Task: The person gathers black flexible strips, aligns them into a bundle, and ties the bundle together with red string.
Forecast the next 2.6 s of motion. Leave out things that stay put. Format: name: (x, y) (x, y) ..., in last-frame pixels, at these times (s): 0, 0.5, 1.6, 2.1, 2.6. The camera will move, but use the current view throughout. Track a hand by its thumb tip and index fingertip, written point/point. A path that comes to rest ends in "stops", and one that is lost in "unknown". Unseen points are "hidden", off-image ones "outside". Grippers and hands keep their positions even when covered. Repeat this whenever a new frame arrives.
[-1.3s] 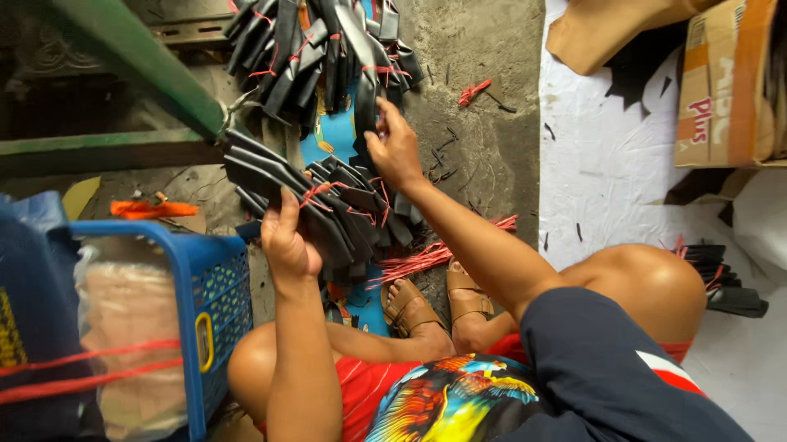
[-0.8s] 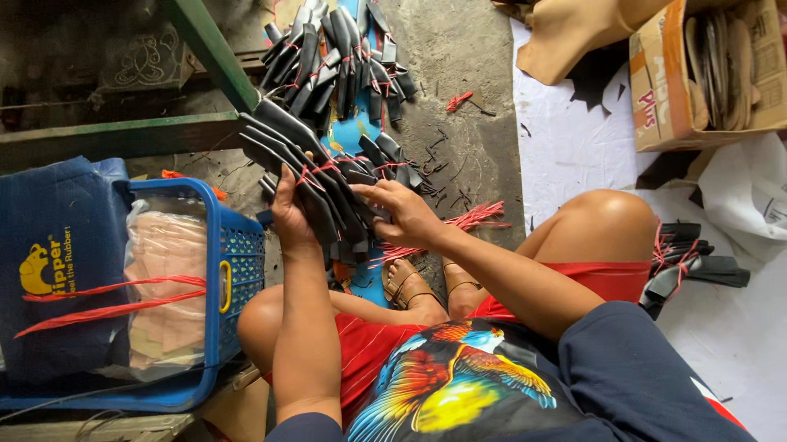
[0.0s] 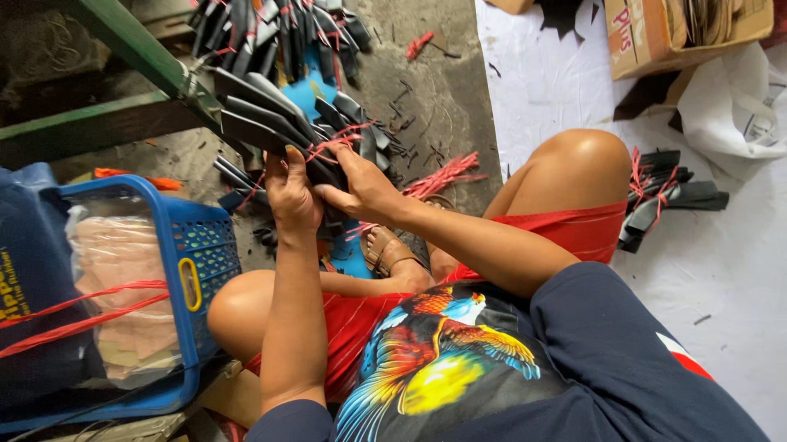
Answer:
bundle of black strips: (299, 141) (275, 155) (254, 157) (288, 153) (341, 172)
piece of red string: hidden hidden hidden (364, 107) (329, 177)
left hand: (288, 147)/(282, 131) (292, 144)/(296, 138) (278, 140)/(275, 134) (314, 155)/(316, 145) (371, 181)/(370, 179)
right hand: (316, 189)/(317, 144) (319, 192)/(301, 148) (403, 201)/(401, 202) (376, 104)/(374, 105) (345, 181)/(343, 180)

